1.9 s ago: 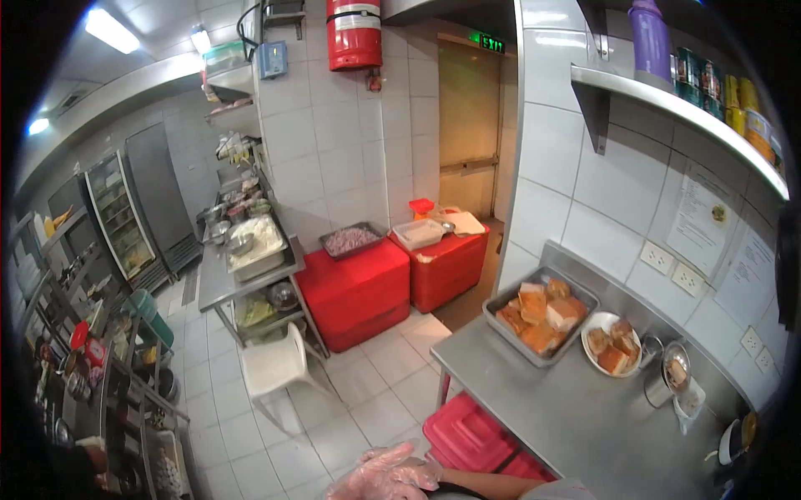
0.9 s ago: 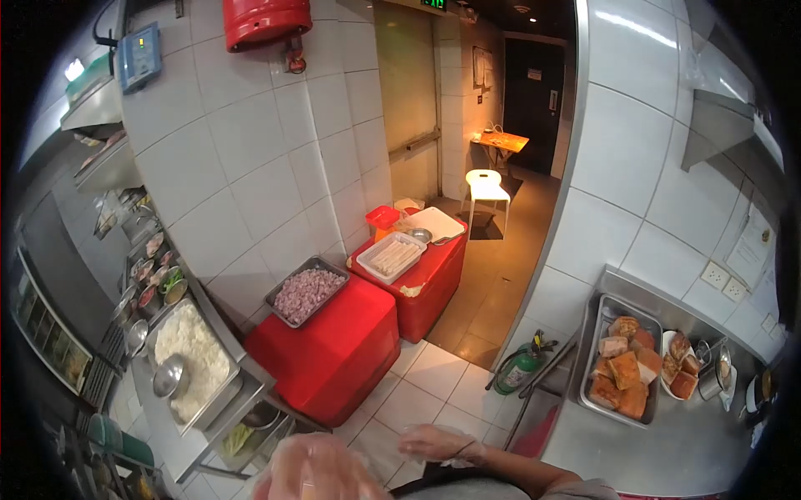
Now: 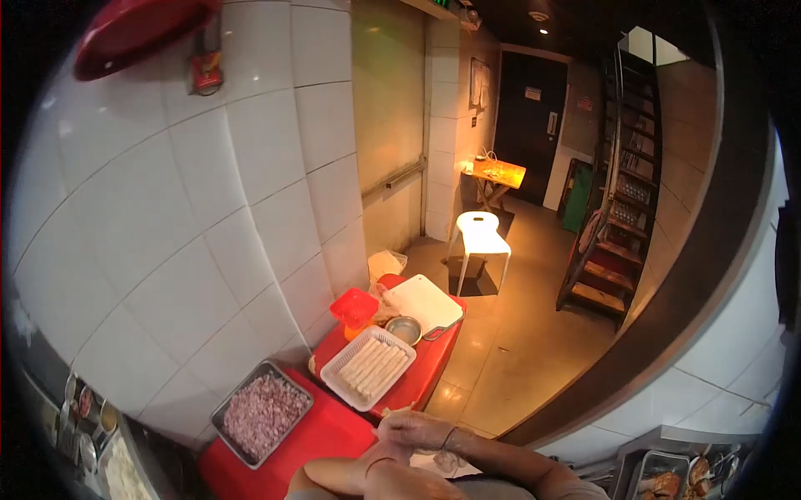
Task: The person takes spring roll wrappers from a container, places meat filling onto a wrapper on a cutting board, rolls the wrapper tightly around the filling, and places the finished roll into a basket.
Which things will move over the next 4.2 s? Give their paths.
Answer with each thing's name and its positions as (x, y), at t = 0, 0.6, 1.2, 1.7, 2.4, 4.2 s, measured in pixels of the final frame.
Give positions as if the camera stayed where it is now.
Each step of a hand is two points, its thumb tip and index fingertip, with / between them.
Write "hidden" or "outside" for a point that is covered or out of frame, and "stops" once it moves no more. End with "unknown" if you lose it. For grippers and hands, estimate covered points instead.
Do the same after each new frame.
white plastic chair with low back: (483, 240) (483, 240) (483, 240) (483, 240) (469, 232) hidden
left hand: outside (514, 271)/(536, 267) (461, 288)/(455, 286) (462, 286)/(461, 292) (473, 290)/(466, 296) (435, 289)/(437, 297)
right hand: (380, 440)/(379, 438) (475, 297)/(475, 304) (525, 289)/(529, 293) (523, 256)/(526, 259) (452, 215)/(451, 216) (383, 249)/(381, 250)

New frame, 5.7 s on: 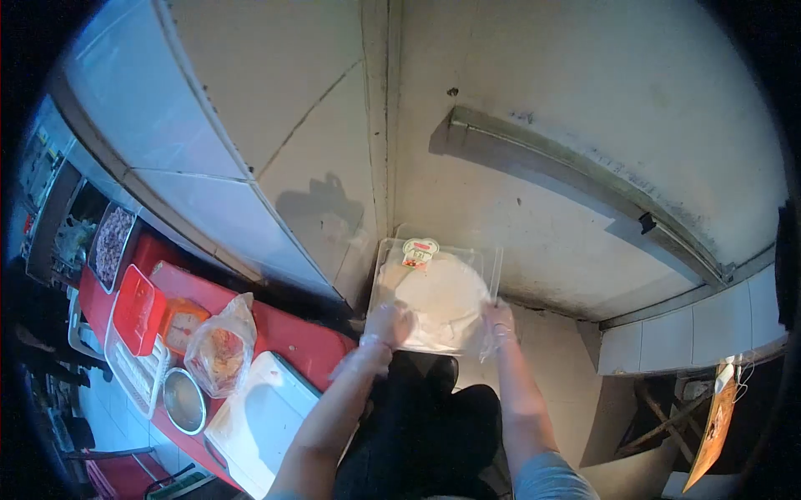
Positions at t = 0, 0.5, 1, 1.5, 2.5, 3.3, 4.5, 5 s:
clear plastic lid with label: (437, 295) (552, 341) (543, 349) (542, 348) (532, 338) (530, 331) stops
left hand: (410, 312)/(405, 309) (422, 314)/(429, 312) (426, 325)/(433, 308) (428, 324)/(426, 312) (420, 293)/(414, 291) (431, 319)/(442, 309) (430, 315)/(431, 306) (397, 283)/(400, 284)
right hand: (483, 302)/(488, 307) (593, 370)/(587, 372) (585, 378)/(577, 385) (582, 377)/(576, 380) (575, 365)/(569, 368) (567, 360)/(563, 360) (558, 359)/(554, 362) (561, 356)/(557, 357)

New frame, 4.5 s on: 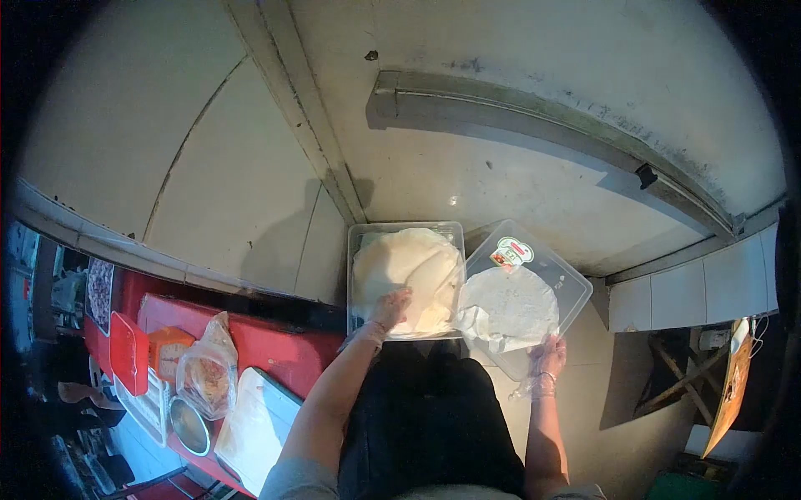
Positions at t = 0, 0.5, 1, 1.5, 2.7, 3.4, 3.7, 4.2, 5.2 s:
clear plastic lid with label: (516, 301) (518, 299) (507, 297) (510, 295) (412, 291) stops
thin spring roll wrapper: (408, 279) (408, 281) (408, 281) (337, 271) (281, 461) (267, 466) (254, 475) (261, 471) (261, 471)
clear plastic bag of filling: (208, 371) (208, 371) (208, 371) (208, 371) (208, 371) (208, 371) (208, 371) (210, 367) (226, 362)
left hand: (407, 301)/(408, 291) (364, 275)/(369, 274) (385, 304)/(377, 282) (297, 287)/(297, 247) (249, 478)/(229, 458) (256, 493)/(237, 483) (231, 488)/(212, 481) (195, 381)/(195, 381) (215, 388)/(216, 386)
right hand: (553, 333)/(549, 336) (554, 330)/(550, 331) (547, 329)/(542, 334) (552, 329)/(550, 329) (305, 415)/(315, 389) (279, 441)/(251, 418) (252, 441)/(230, 426) (222, 388)/(209, 383) (213, 406)/(208, 399)

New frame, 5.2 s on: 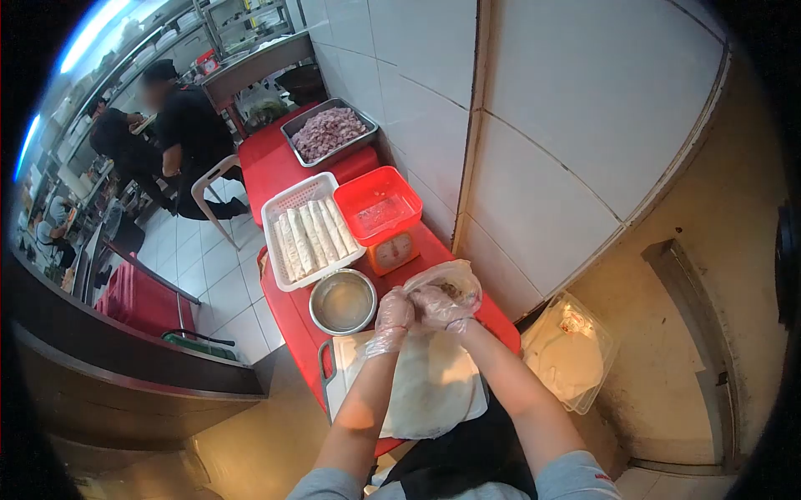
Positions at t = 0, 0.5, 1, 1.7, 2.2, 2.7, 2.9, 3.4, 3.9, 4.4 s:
portion of meat filling: hidden hidden (451, 287) (399, 324) (378, 193) (396, 209) (396, 209) (384, 203) (382, 235) (373, 321)
left hand: (404, 297)/(402, 296) (400, 282)/(401, 283) (406, 270)/(401, 263) (384, 310)/(397, 308) (382, 194)/(377, 189) (400, 201)/(381, 167) (390, 203)/(379, 174) (392, 201)/(390, 194) (373, 234)/(396, 207) (356, 342)/(389, 284)
right hand: (411, 309)/(406, 300) (423, 296)/(414, 285) (465, 268)/(450, 266) (443, 324)/(433, 299) (606, 373)/(599, 368) (614, 386)/(606, 383) (612, 386)/(603, 383) (609, 384)/(599, 384) (492, 291)/(477, 267) (389, 332)/(373, 323)

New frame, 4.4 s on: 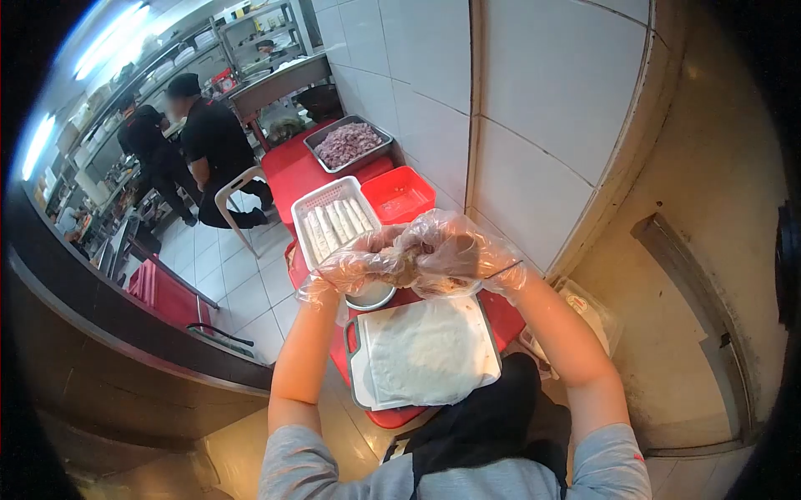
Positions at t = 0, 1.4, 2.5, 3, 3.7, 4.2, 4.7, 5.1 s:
portion of meat filling: (403, 260) (431, 360) (424, 374) (421, 375) (406, 384) (412, 380) (426, 373) (433, 374)
left hand: (392, 267)/(415, 234) (405, 364)/(400, 341) (425, 385)/(422, 362) (416, 387)/(412, 371) (401, 389)/(395, 375) (408, 390)/(405, 378) (424, 383)/(419, 370) (427, 379)/(426, 368)
right hand: (418, 259)/(405, 252) (435, 374)/(418, 351) (429, 374)/(427, 365) (424, 377)/(425, 366) (415, 379)/(415, 374) (429, 382)/(423, 371) (439, 375)/(436, 365) (437, 378)/(440, 363)

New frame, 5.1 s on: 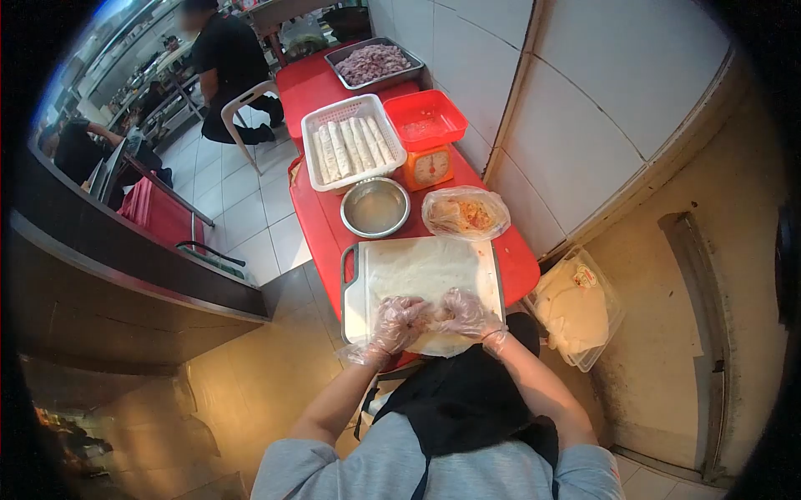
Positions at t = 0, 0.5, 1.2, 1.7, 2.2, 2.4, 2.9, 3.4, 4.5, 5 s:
portion of meat filling: (432, 320) (440, 319) (444, 315) (451, 312) (451, 314) (443, 317) (437, 316) (423, 320) (430, 317) (434, 319)
left hand: (426, 325)/(427, 312) (429, 327)/(428, 313) (448, 323)/(443, 310) (454, 319)/(453, 311) (463, 315)/(462, 305) (470, 317)/(469, 290) (410, 330)/(404, 304) (398, 336)/(398, 315) (411, 350)/(404, 318) (428, 338)/(430, 327)
right hand: (437, 326)/(442, 309) (456, 323)/(454, 307) (454, 321)/(453, 303) (475, 311)/(473, 301) (470, 318)/(470, 300) (476, 319)/(473, 298) (468, 326)/(462, 286) (410, 328)/(410, 317) (458, 323)/(457, 304) (465, 350)/(456, 315)

